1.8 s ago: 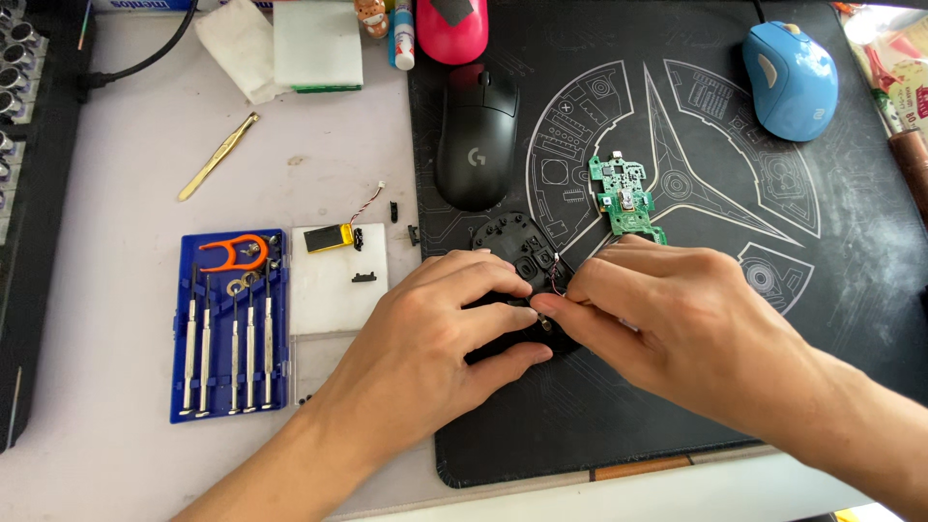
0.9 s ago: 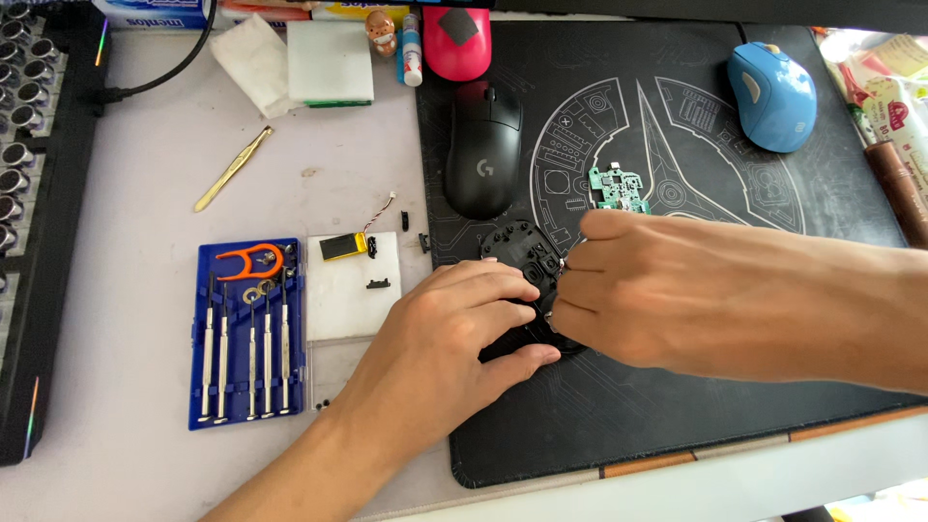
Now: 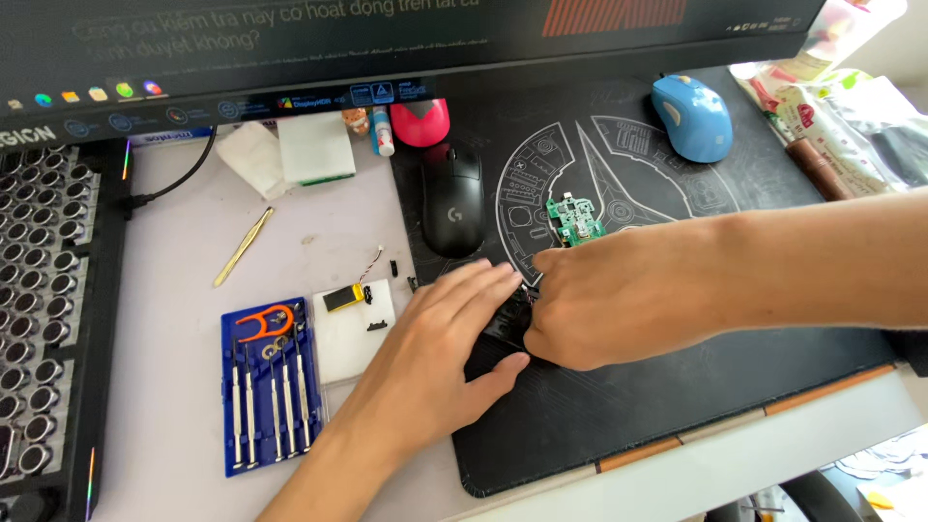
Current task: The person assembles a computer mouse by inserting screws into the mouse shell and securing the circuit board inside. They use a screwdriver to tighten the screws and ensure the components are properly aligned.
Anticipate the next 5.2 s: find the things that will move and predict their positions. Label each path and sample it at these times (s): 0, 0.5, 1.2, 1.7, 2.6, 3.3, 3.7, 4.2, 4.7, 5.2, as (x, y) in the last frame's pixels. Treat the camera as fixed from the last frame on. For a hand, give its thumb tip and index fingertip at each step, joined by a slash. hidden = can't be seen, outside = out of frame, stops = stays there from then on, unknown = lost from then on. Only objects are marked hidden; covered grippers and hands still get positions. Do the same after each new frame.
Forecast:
black mouse bottom shell: (510, 316) (519, 335) (541, 378) (547, 390) (570, 385) (519, 340) (515, 291) (501, 314) (480, 310) (474, 329)
small silver screwdriver: hidden hidden hidden (561, 305) hidden hidden (634, 324) hidden hidden hidden
left hand: (520, 357)/(516, 277) (539, 365)/(499, 304) (558, 416)/(522, 334) (549, 456)/(542, 312) (565, 416)/(541, 290) (524, 375)/(483, 323) (521, 343)/(483, 274) (562, 384)/(524, 293) (489, 319)/(488, 298) (501, 333)/(495, 328)
right hand: (579, 325)/(600, 330) (564, 341)/(603, 350) (584, 342)/(612, 353) (581, 344)/(614, 355) (587, 346)/(618, 367) (627, 297)/(618, 300) (618, 325)/(601, 306) (538, 312)/(526, 305) (536, 350)/(520, 337) (569, 387)/(565, 385)

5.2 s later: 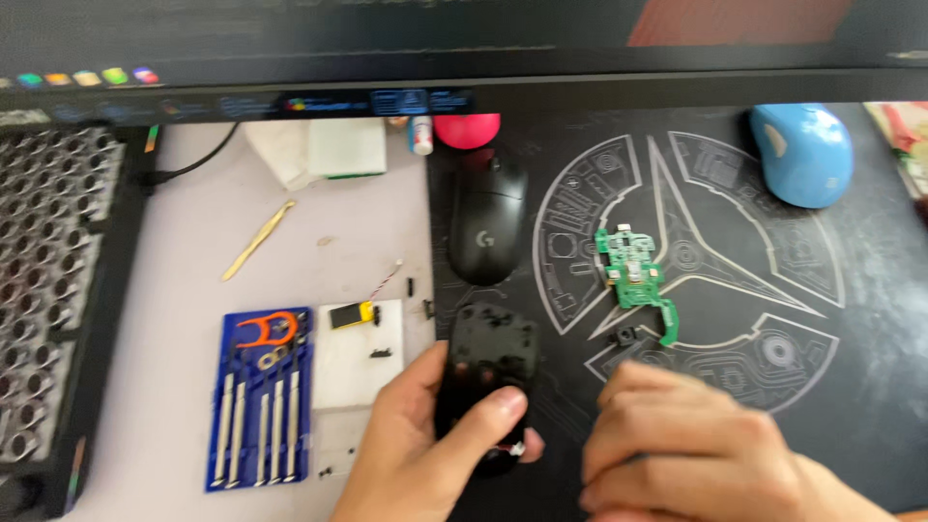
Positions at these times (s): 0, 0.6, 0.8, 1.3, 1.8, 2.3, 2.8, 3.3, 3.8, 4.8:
black mouse bottom shell: (487, 383) (521, 385) (528, 383) (554, 403) (551, 400) (555, 401) (569, 424) (568, 427) (560, 423) (553, 422)
small black plastic insert: (626, 336) (635, 338) (632, 329) (576, 366) (574, 374) (570, 392) (554, 380) (551, 385) (552, 386) hidden
left hand: (517, 396)/(512, 382) (513, 394)/(530, 336) (506, 393)/(531, 337) (542, 422)/(561, 344) (546, 421)/(556, 346) (548, 429)/(561, 348) (562, 445)/(582, 355) (559, 443)/(582, 351) (541, 419)/(569, 376) (541, 420)/(562, 360)
right hand: (587, 520)/(583, 501) (641, 360)/(632, 338) (630, 359)/(633, 344) (596, 380)/(573, 363) (596, 397)/(590, 381) (590, 402)/(582, 393) (566, 390)/(563, 376) (563, 393)/(559, 382) (567, 399)/(558, 383) (585, 401)/(585, 401)

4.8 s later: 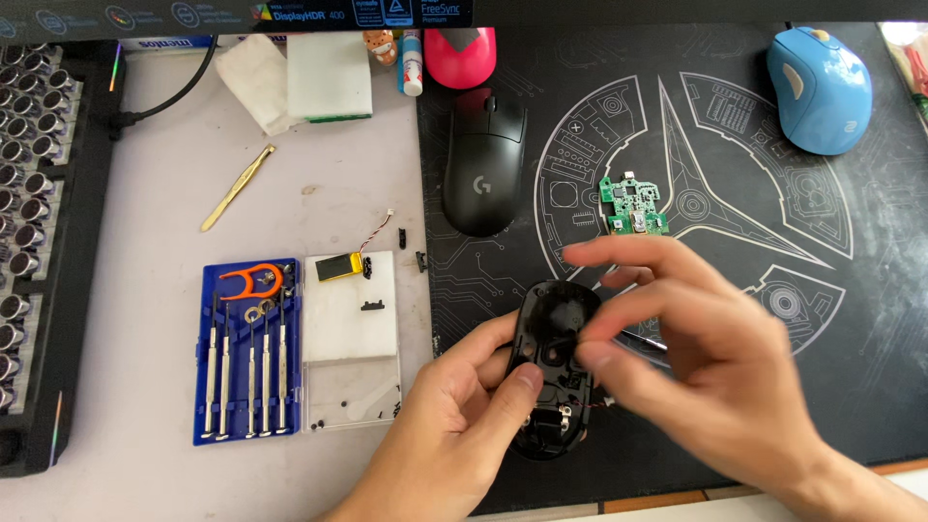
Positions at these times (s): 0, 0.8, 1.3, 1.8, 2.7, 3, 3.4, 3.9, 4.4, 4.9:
black mouse bottom shell: (552, 371) (556, 378) (554, 377) (558, 381) (528, 356) (522, 359) (522, 357) (527, 359) (533, 355) (550, 345)
left hand: (540, 369)/(562, 309) (549, 399)/(572, 313) (547, 396)/(575, 325) (555, 398)/(582, 315) (513, 352)/(534, 321) (503, 347)/(528, 330) (507, 354)/(528, 310) (513, 378)/(532, 302) (491, 378)/(496, 287) (472, 354)/(481, 235)
right hand: (587, 348)/(587, 348) (565, 359)/(567, 327) (553, 362)/(549, 341) (549, 355)/(555, 346) (578, 334)/(577, 304) (558, 412)/(553, 340) (517, 484)/(518, 339) (514, 484)/(516, 335) (534, 447)/(541, 294) (562, 464)/(546, 281)

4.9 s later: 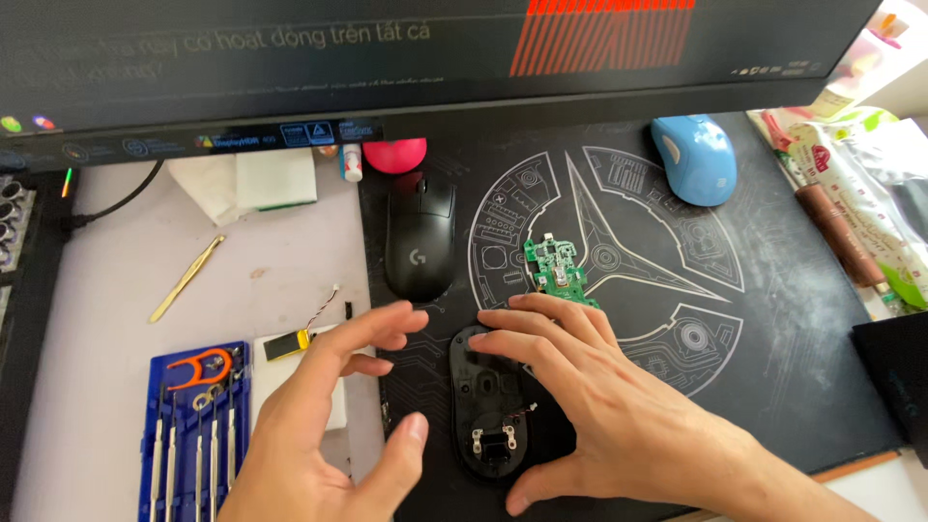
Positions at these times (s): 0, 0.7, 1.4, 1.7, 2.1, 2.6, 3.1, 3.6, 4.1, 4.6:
green circuit board: (557, 270) (561, 273) (500, 355) (489, 345) (488, 367) (477, 380) (468, 366) (480, 377) (485, 384) (485, 383)
left hand: (408, 420)/(408, 310) (469, 487)/(457, 347) (486, 479)/(443, 324) (468, 459)/(450, 337) (454, 503)/(441, 349) (458, 499)/(445, 331) (467, 471)/(438, 318) (479, 484)/(455, 320) (481, 488)/(470, 335) (482, 488)/(473, 339)
right hand: (506, 518)/(476, 343) (558, 321)/(534, 235) (529, 414)/(516, 277) (513, 400)/(495, 293) (519, 423)/(494, 307) (509, 434)/(488, 321) (541, 346)/(533, 339) (514, 356)/(503, 345) (512, 362)/(498, 339) (505, 363)/(497, 342)

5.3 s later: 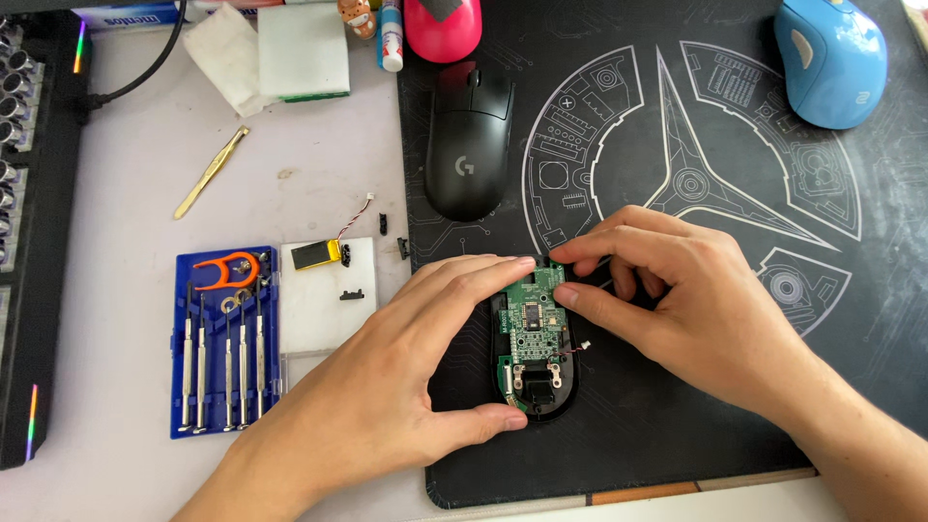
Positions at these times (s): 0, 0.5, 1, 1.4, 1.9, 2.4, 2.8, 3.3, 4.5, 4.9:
green circuit board: (532, 316) (532, 316) (531, 314) (529, 315) (530, 313) (529, 315) (529, 315) (530, 316) (512, 314) (512, 314)
left hand: (522, 425)/(534, 268) (525, 423)/(535, 269) (528, 428)/(539, 276) (515, 411)/(530, 284) (520, 408)/(540, 315) (522, 433)/(539, 322) (521, 430)/(529, 322) (498, 405)/(522, 330) (471, 318)/(468, 310) (85, 166)/(106, 174)
right hand: (563, 294)/(552, 270) (553, 317)/(550, 269) (548, 321)/(545, 267) (548, 324)/(545, 271) (550, 321)/(543, 271) (548, 324)/(544, 275) (546, 324)/(545, 274) (545, 324)/(545, 274) (655, 304)/(654, 288) (676, 346)/(695, 351)

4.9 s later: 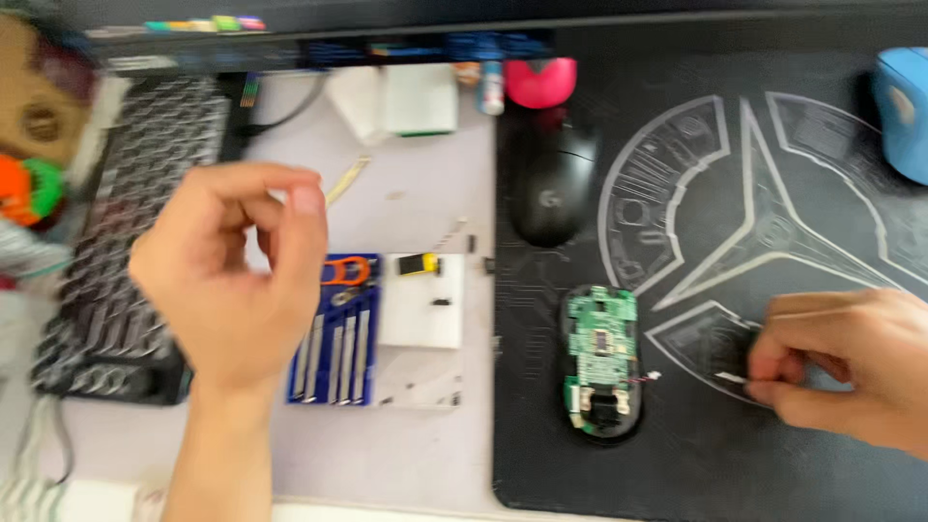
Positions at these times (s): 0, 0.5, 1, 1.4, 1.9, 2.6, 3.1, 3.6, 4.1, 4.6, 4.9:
small silver screwdriver: (740, 380) (689, 345) (435, 401) (402, 390) (403, 389) (682, 303) (671, 278) (663, 276) stops
tiny black screw: hidden hidden hidden (379, 398) (378, 395) (615, 310) (619, 292) hidden hidden hidden hidden
left hand: (297, 181)/(306, 186) (266, 167)/(265, 168) (308, 201)/(301, 207) (306, 210)/(304, 212) (315, 206)/(314, 212) (477, 327)/(478, 335) (546, 334)/(564, 316) (557, 334)/(577, 307) (557, 330)/(581, 296) (561, 333)/(586, 291) (561, 331)/(584, 289)
right hand: (756, 390)/(777, 398) (693, 373)/(675, 346) (450, 411)/(442, 399) (420, 394)/(412, 387) (418, 396)/(409, 385) (690, 306)/(684, 293) (677, 285)/(665, 281) (663, 281)/(652, 275) stops

